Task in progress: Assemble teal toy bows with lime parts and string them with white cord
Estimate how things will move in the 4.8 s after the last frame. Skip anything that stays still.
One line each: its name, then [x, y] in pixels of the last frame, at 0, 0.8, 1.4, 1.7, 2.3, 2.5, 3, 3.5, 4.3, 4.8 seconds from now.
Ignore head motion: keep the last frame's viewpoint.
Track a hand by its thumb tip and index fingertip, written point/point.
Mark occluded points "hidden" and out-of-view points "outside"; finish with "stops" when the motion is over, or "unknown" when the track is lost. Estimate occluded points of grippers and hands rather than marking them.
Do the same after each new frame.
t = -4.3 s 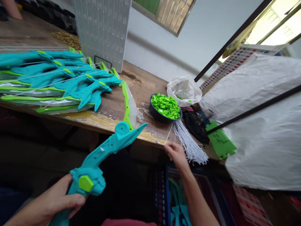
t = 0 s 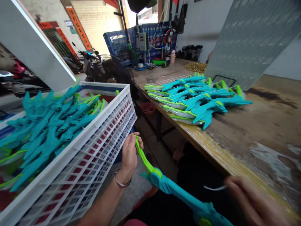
teal toy bow with lime tips: [202, 212] [161, 185] [159, 178] [158, 180] [164, 191] [168, 200] [167, 190] [156, 204] [156, 194] [158, 194]
white cord: [215, 188] [149, 168] [149, 165] [154, 163] [155, 169] [154, 170] [146, 167] [158, 158] [168, 182] [171, 183]
left hand: [138, 134]/[140, 136] [134, 159]/[140, 164] [134, 160]/[143, 164] [136, 161]/[151, 171] [140, 160]/[146, 176] [142, 161]/[150, 173] [148, 154]/[153, 158] [159, 153]/[161, 154] [169, 160]/[169, 161] [169, 165]/[169, 165]
right hand: [220, 177]/[218, 179] [163, 158]/[161, 170] [165, 154]/[160, 166] [164, 155]/[160, 165] [160, 169]/[154, 169] [162, 169]/[155, 173] [157, 170]/[150, 166] [163, 164]/[157, 158] [172, 169]/[170, 167] [168, 166]/[169, 169]

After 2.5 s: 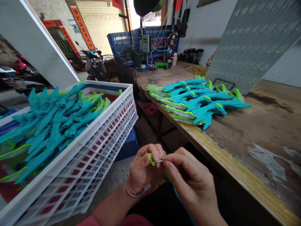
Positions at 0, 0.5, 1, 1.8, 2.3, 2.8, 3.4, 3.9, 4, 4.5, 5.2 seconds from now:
teal toy bow with lime tips: [173, 187] [172, 179] [160, 193] [159, 186] [161, 187] [160, 186] [161, 188] [161, 189] [161, 189] [184, 222] outside
white cord: [160, 161] [152, 159] [162, 153] [170, 176] [173, 176] [171, 178] [171, 182] [171, 181] [171, 181] [180, 201] [187, 207]
left hand: [149, 153]/[155, 164] [154, 147]/[159, 152] [163, 148]/[164, 149] [172, 156]/[171, 158] [172, 159]/[172, 160] [172, 157]/[169, 161] [172, 161]/[170, 163] [172, 163]/[171, 164] [172, 162]/[171, 163] [175, 160]/[170, 165] [175, 159]/[169, 166]
right hand: [167, 161]/[161, 164] [162, 162]/[155, 158] [167, 158]/[161, 153] [174, 163]/[172, 162] [171, 161]/[171, 165] unknown

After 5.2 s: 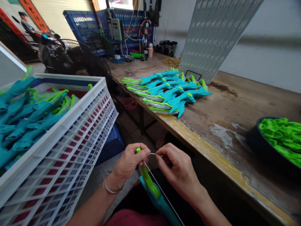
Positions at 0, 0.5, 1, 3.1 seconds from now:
teal toy bow with lime tips: [166, 210] [171, 218] [170, 221] [160, 74]
white cord: [162, 191] [170, 198] [171, 199] hidden
left hand: [151, 150]/[147, 158] [153, 153]/[148, 160] [150, 152]/[145, 159] [131, 69]/[129, 71]
right hand: [159, 155]/[157, 159] [172, 160]/[170, 166] [196, 147]/[193, 152] [192, 148]/[189, 137]

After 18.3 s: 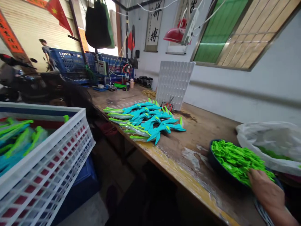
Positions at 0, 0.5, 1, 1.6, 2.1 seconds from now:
teal toy bow with lime tips: hidden hidden [116, 170] [136, 182] [138, 180]
small lime plastic clip: hidden hidden hidden [146, 191] [146, 184]

